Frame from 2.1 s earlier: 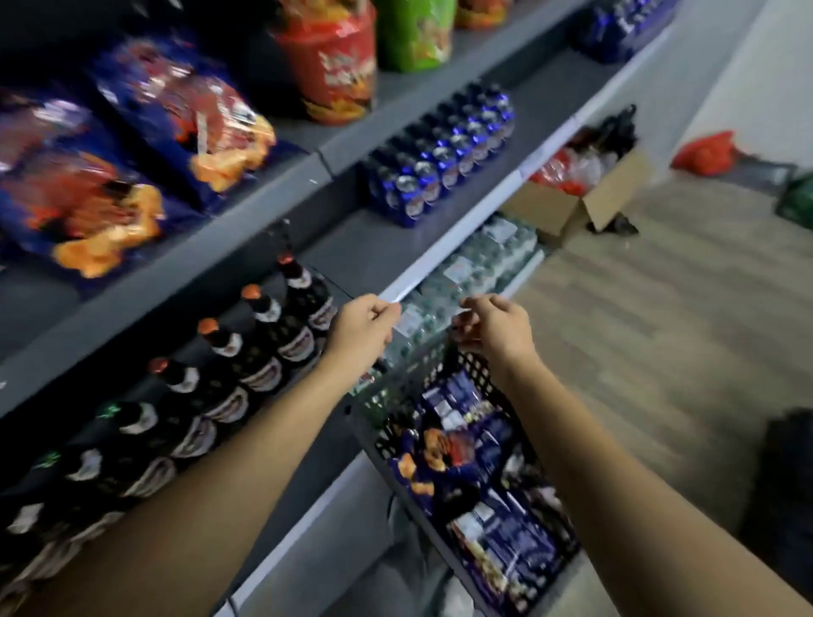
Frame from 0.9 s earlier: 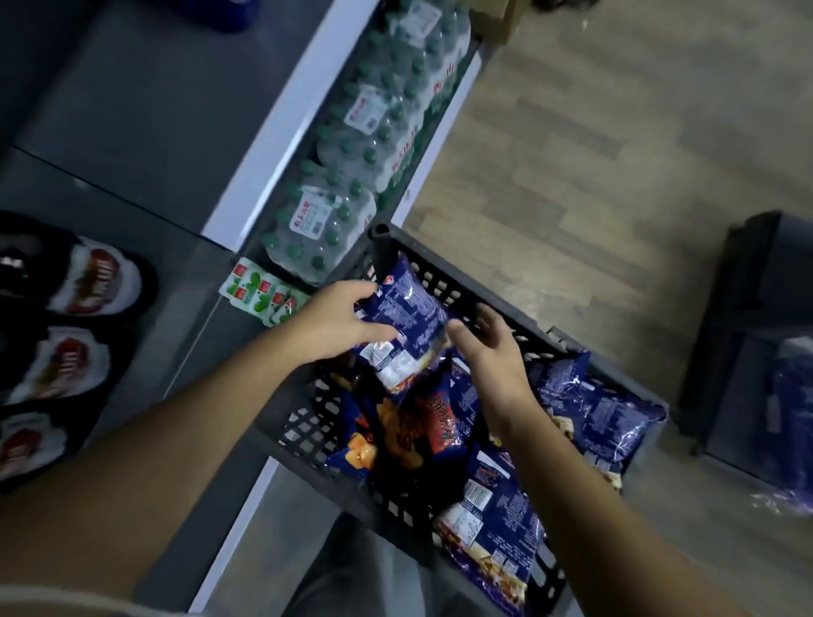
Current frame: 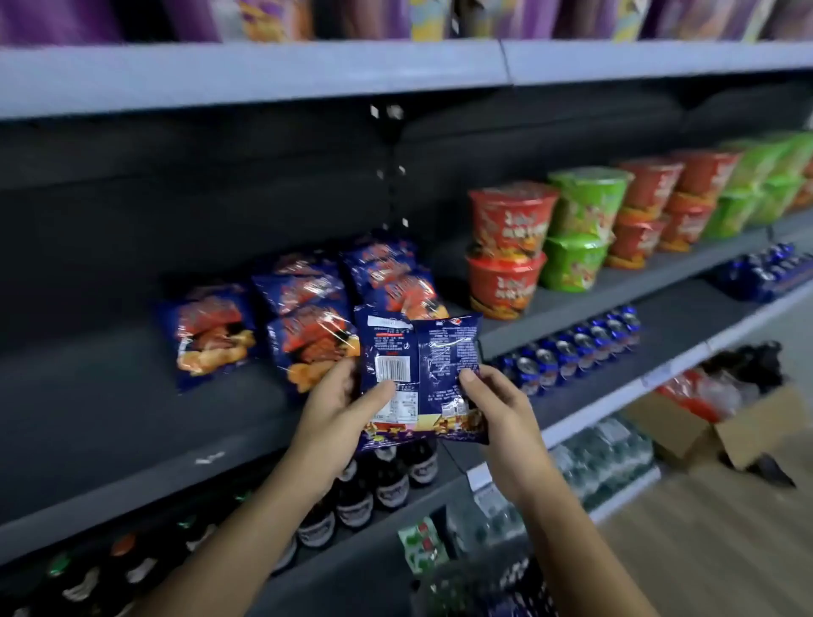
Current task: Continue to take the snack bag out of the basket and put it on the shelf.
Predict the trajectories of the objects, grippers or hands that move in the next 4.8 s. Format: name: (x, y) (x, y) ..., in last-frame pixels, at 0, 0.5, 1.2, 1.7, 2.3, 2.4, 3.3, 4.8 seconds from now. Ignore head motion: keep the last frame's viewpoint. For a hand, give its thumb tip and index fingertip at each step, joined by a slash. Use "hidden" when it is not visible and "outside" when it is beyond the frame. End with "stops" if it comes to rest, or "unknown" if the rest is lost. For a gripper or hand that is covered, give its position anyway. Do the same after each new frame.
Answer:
blue snack bag: (420, 378) (119, 320) (75, 326) (91, 340) (124, 335) (136, 341) (192, 341) (206, 351)
left hand: (389, 386)/(392, 362) (105, 343)/(67, 327) (60, 322)/(82, 303) (110, 345)/(110, 319) (78, 325)/(110, 318) (127, 350)/(133, 338) (190, 354)/(177, 348) (515, 499)/(502, 511)
right hand: (456, 373)/(449, 380) (193, 308)/(204, 302) (163, 329)/(168, 311) (157, 312)/(163, 263) (184, 334)/(211, 309) (180, 335)/(216, 296) (219, 332)/(243, 309) (581, 492)/(577, 500)

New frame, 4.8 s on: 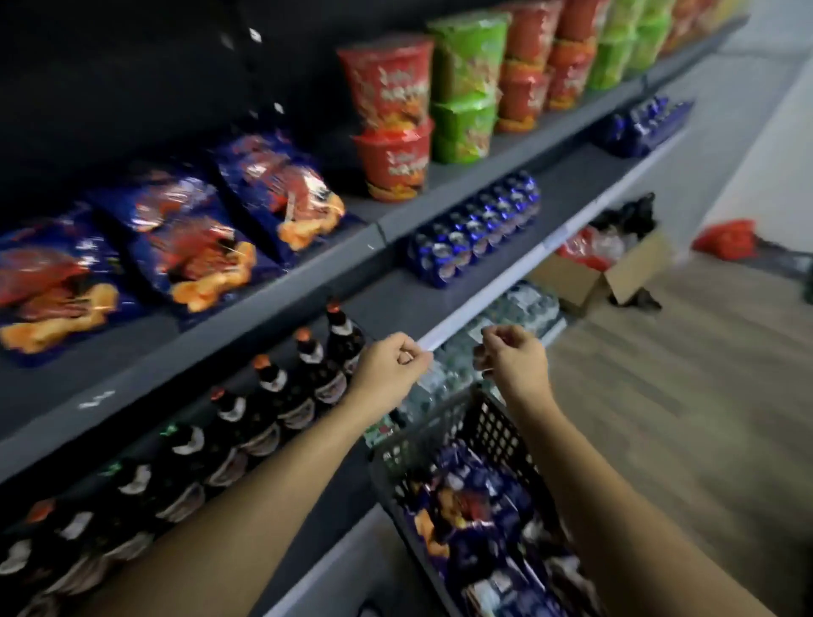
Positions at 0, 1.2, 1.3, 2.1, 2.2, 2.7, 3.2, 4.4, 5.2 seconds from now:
blue snack bag: (462, 506) (463, 499) (467, 493) (362, 318) (305, 289) outside outside (47, 311) (52, 334)
left hand: (427, 357)/(417, 370) (466, 505)/(452, 514) (466, 500)/(452, 503) (353, 331)/(345, 313) (298, 303)/(286, 279) outside outside (1, 346)/outside (381, 304)/(363, 315)
right hand: (482, 336)/(479, 344) (471, 498)/(478, 500) (475, 498)/(485, 494) (390, 319)/(383, 314) (342, 289)/(337, 286) outside/(17, 221) (8, 301)/(21, 278) (82, 294)/(84, 295) (462, 294)/(458, 300)

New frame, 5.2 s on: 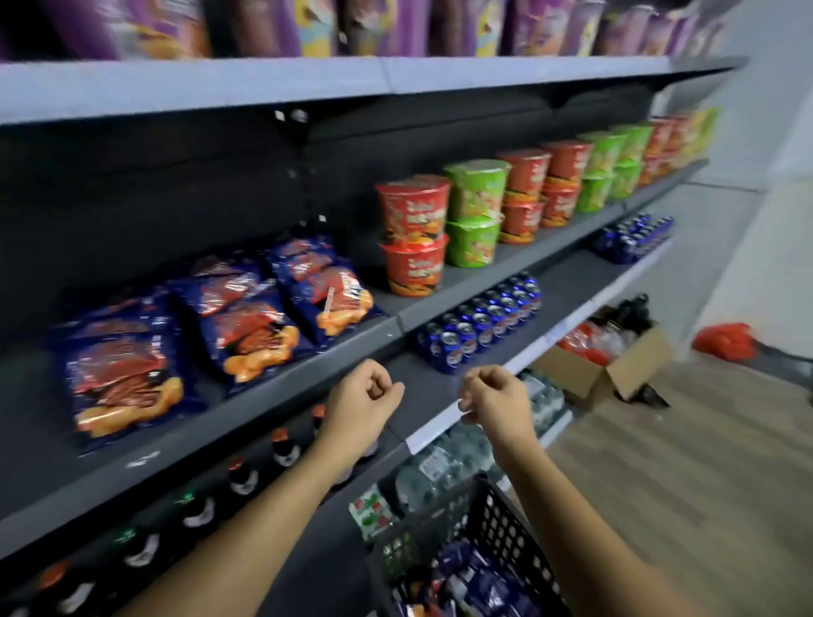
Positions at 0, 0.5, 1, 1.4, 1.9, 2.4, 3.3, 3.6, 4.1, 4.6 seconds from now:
blue snack bag: outside outside outside outside (516, 531) (390, 404) outside outside outside outside
left hand: (399, 387)/(383, 396) (510, 506)/(496, 506) outside outside (514, 514)/(505, 516) (373, 408)/(372, 400) outside outside outside outside
right hand: (469, 383)/(465, 388) (576, 536)/(583, 543) outside outside (545, 543)/(536, 546) (415, 404)/(409, 410) outside outside outside outside

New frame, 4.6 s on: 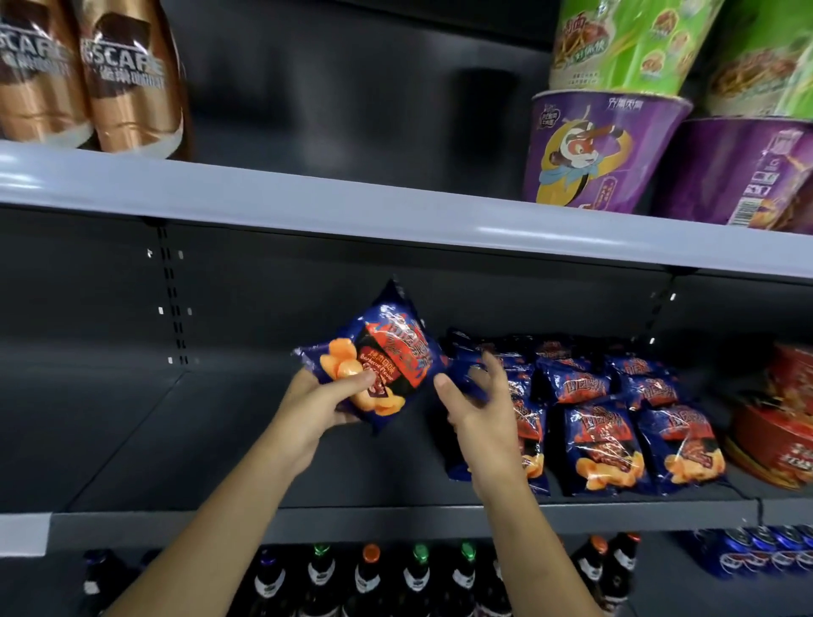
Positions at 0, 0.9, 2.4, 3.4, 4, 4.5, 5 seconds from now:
blue snack bag: (375, 356) (389, 352) hidden hidden hidden hidden (390, 344)
blue snack bag: hidden hidden hidden outside outside outside (722, 521)
left hand: (373, 376)/(369, 361) (374, 360)/(372, 352) outside outside outside outside (691, 527)/(659, 481)
right hand: (438, 375)/(479, 349) (402, 359)/(423, 342) outside outside outside outside (776, 529)/(750, 512)

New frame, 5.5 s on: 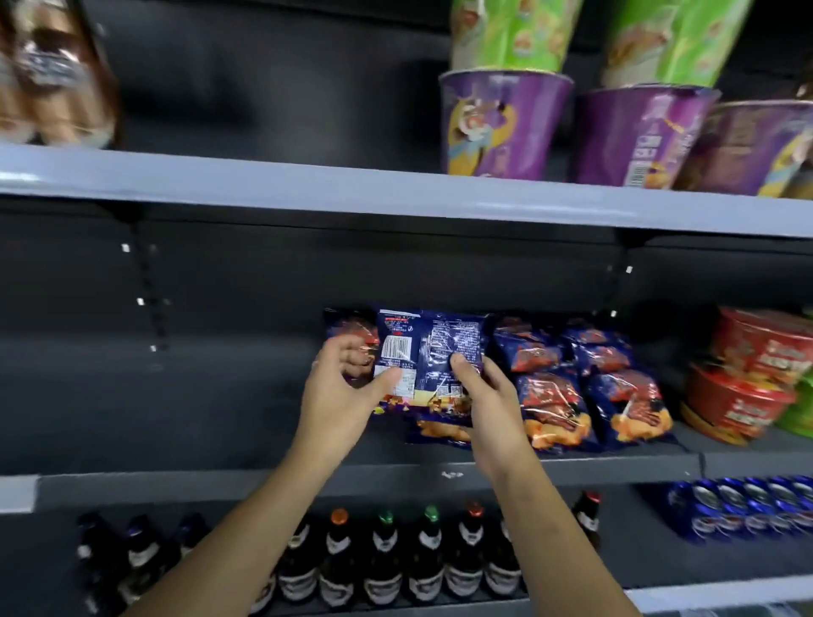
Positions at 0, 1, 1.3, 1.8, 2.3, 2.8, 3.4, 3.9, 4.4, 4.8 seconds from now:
blue snack bag: (429, 363) (348, 363) (343, 356) (357, 345) (350, 355) (355, 356) (362, 361) stops
left hand: (397, 374)/(371, 343) (333, 343)/(316, 321) (336, 347)/(333, 333) (309, 319)/(318, 329) (336, 352)/(332, 340) (344, 356)/(336, 349) (378, 323)/(378, 332) (694, 529)/(688, 549) outside outside
right hand: (456, 345)/(472, 340) (372, 355)/(381, 331) (359, 338)/(403, 291) (380, 355)/(392, 348) (366, 350)/(373, 349) (369, 354)/(390, 343) (435, 352)/(422, 343) (780, 609)/(769, 600) outside outside

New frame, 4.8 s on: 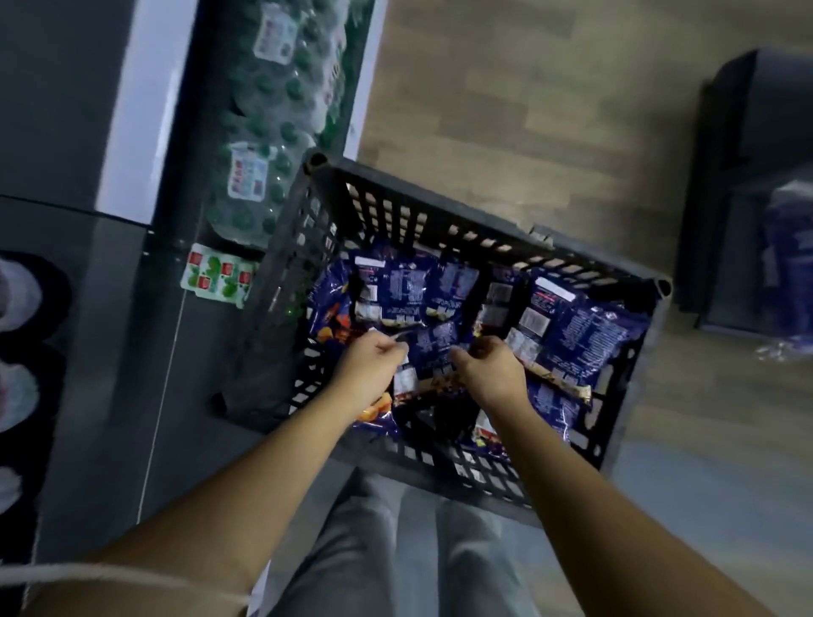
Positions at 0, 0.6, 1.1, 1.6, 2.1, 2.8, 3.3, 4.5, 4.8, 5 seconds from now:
blue snack bag: (427, 363) (421, 347) (346, 302) hidden hidden hidden hidden hidden hidden hidden
left hand: (404, 344)/(402, 354) (399, 325)/(376, 319) (221, 300)/(239, 243) unknown
right hand: (451, 343)/(466, 349) (446, 335)/(446, 324) (429, 204)/(386, 205) unknown

